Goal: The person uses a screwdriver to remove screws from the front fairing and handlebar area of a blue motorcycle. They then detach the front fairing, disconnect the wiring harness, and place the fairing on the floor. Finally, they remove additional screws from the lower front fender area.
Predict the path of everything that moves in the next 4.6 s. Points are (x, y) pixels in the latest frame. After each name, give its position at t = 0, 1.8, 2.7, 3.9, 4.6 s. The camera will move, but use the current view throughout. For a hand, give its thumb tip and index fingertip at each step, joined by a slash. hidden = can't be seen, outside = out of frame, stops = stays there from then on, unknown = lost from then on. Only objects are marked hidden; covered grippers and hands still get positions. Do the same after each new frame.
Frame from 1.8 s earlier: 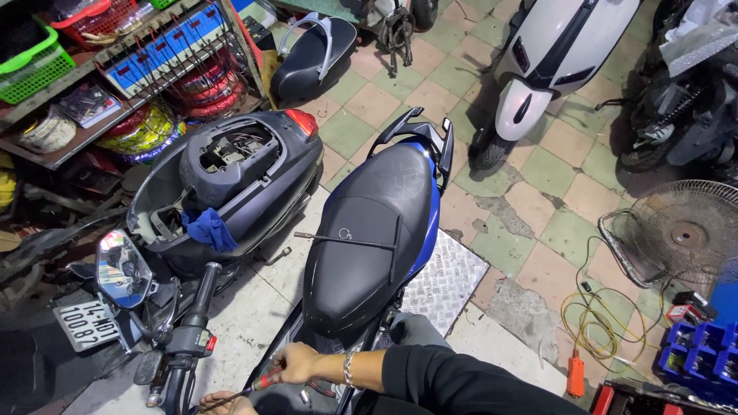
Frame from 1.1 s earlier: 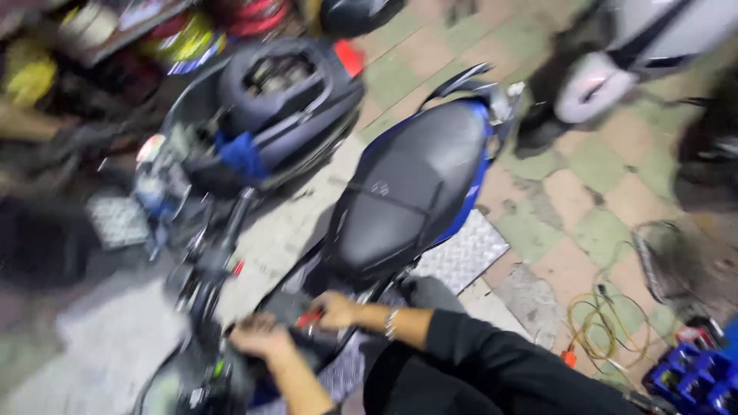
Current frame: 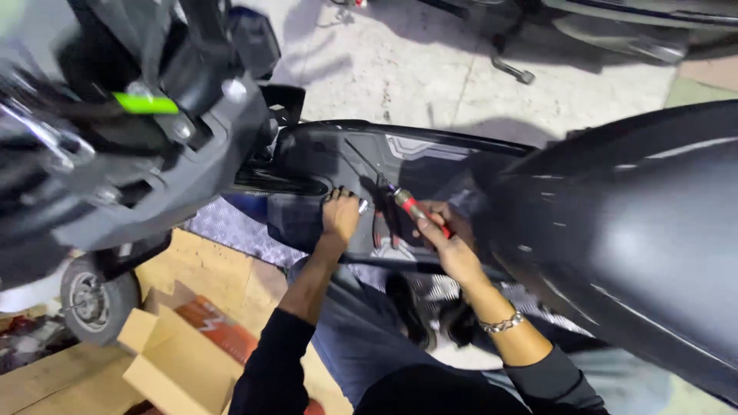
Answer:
red-handled screwdriver: (400, 196) (325, 175) (333, 166) stops
left hand: (359, 206)/(356, 204) (318, 160)/(327, 155) (333, 165)/(331, 151) (328, 164)/(326, 147) (294, 135)/(300, 124)
right hand: (414, 217)/(415, 215) (344, 191)/(333, 171) (355, 187)/(348, 177) (354, 181)/(354, 170) (347, 177)/(349, 168)

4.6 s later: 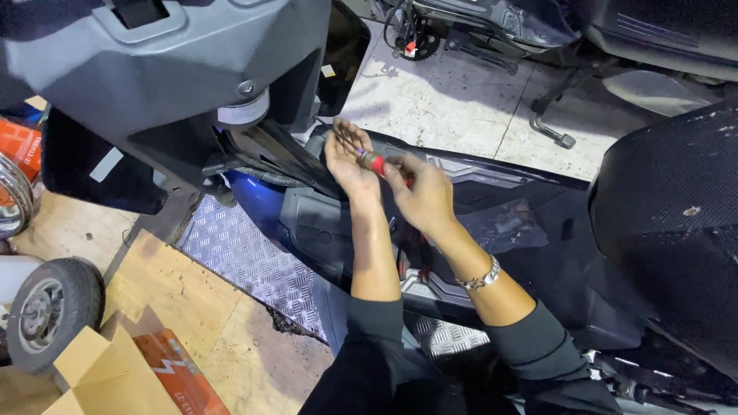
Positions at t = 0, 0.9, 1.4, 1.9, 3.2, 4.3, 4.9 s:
red-handled screwdriver: (368, 159) (379, 166) (391, 172) (408, 171) (463, 93) outside (476, 17)
left hand: (328, 128)/(336, 119) (313, 124)/(320, 114) (312, 118)/(318, 113) (313, 116)/(318, 120) (403, 10)/outside outside (476, 14)/outside
right hand: (384, 169)/(387, 163) (401, 193)/(401, 169) (408, 197)/(410, 173) (420, 197)/(426, 172) (496, 135)/(511, 107) (571, 36)/outside (543, 32)/outside

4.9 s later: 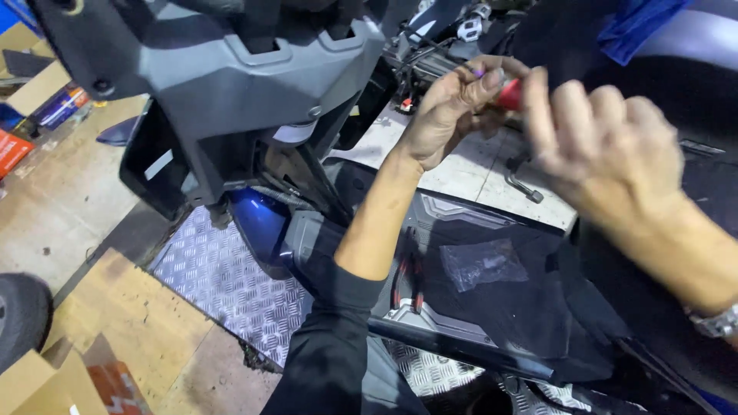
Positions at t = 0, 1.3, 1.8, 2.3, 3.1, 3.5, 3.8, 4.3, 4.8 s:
red-handled screwdriver: (498, 85) (501, 90) (498, 95) (504, 90) (513, 88) (503, 109) (504, 111) (509, 156) (434, 288)
left hand: (501, 83)/(519, 75) (512, 107)/(525, 71) (515, 114)/(527, 78) (514, 118)/(530, 63) (401, 32)/(428, 18) (407, 36)/(427, 23) (409, 37)/(422, 38) (425, 67)/(441, 56) (381, 240)/(376, 242)
right hand: (547, 102)/(537, 72) (556, 123)/(576, 91) (560, 118)/(566, 104) (565, 115)/(575, 104) (552, 136)/(550, 128) (532, 163)/(537, 147) (528, 134)/(549, 106) (520, 190)/(536, 156) (436, 313)/(441, 298)

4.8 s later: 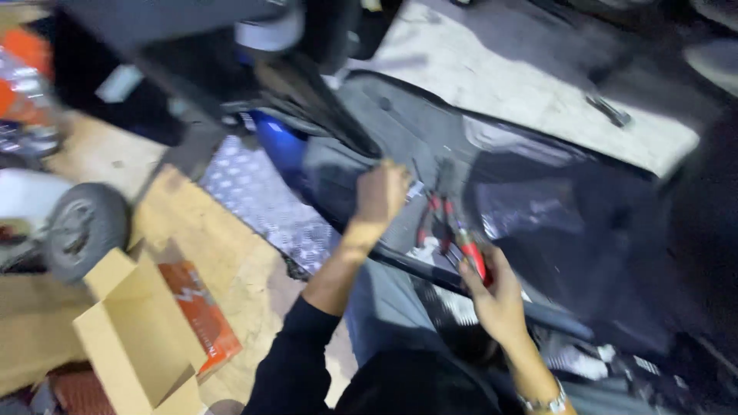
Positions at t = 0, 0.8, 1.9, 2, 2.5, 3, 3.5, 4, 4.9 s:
red-handled screwdriver: (462, 236) outside outside outside outside outside outside outside outside
left hand: (410, 176)/(405, 177) (88, 194)/(115, 199) outside outside outside outside outside outside outside
right hand: (460, 265)/(470, 248) outside outside outside outside outside outside outside outside

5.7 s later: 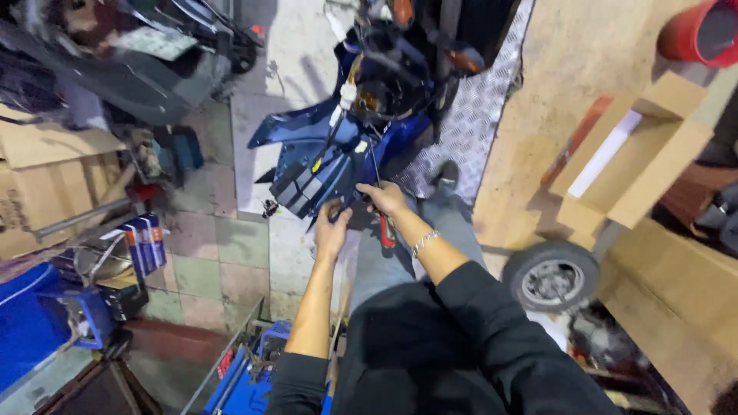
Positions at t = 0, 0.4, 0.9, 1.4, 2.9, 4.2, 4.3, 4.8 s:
red-handled screwdriver: (383, 210) (388, 173) (356, 138) (372, 154) (365, 147) (371, 122) (369, 122) (365, 125)
dark blue front fairing: (323, 156) (324, 151) (315, 169) (315, 174) (320, 151) stops
white wiring connector: (347, 95) (347, 95) (347, 95) (347, 95) (368, 91) (363, 94) (365, 92) (367, 98)
left hand: (349, 206)/(338, 197) (356, 202)/(347, 202) (363, 221)/(362, 200) (346, 184)/(346, 180) (350, 101)/(353, 102) (362, 77)/(363, 84) (363, 81)/(365, 86) (367, 85)/(368, 88)
right hand: (357, 186)/(368, 189) (380, 149)/(372, 152) (335, 121)/(343, 117) (352, 125)/(360, 134) (349, 115)/(358, 127) (359, 92)/(360, 111) (355, 95)/(357, 113) (354, 107)/(363, 114)

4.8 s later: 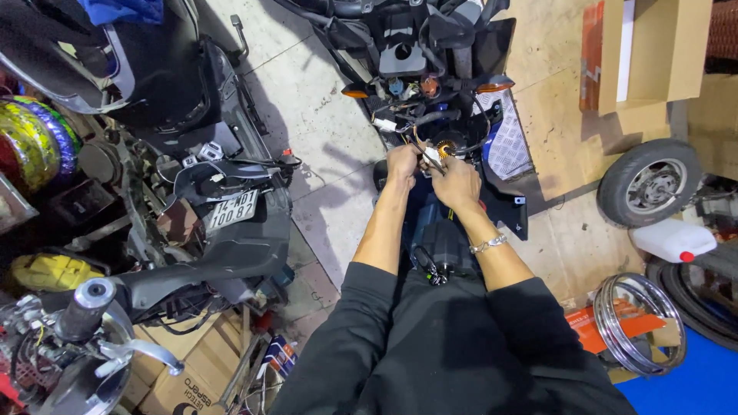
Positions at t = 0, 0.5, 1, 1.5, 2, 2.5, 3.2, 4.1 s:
red-handled screwdriver: (449, 176) (448, 198) (445, 185) (423, 154) (424, 142) (424, 144) (418, 137) (417, 130)
white wiring connector: (430, 154) (385, 138) hidden hidden hidden hidden hidden hidden
white wiring connector: (384, 124) (384, 124) (383, 115) (394, 120) (396, 118) (396, 120) (399, 119) (397, 110)
left hand: (424, 145)/(425, 146) (393, 134)/(395, 138) (383, 111)/(368, 108) (387, 109)/(385, 105) (389, 103)/(391, 116) (394, 110)/(388, 126) (390, 106)/(389, 118) (386, 97)/(395, 111)
right hand: (433, 169)/(440, 168) (443, 187)/(450, 192) (434, 155)/(428, 155) (404, 131)/(400, 128) (405, 124)/(402, 138) (405, 126)/(404, 142) (402, 131)/(404, 123) (401, 127)/(401, 126)

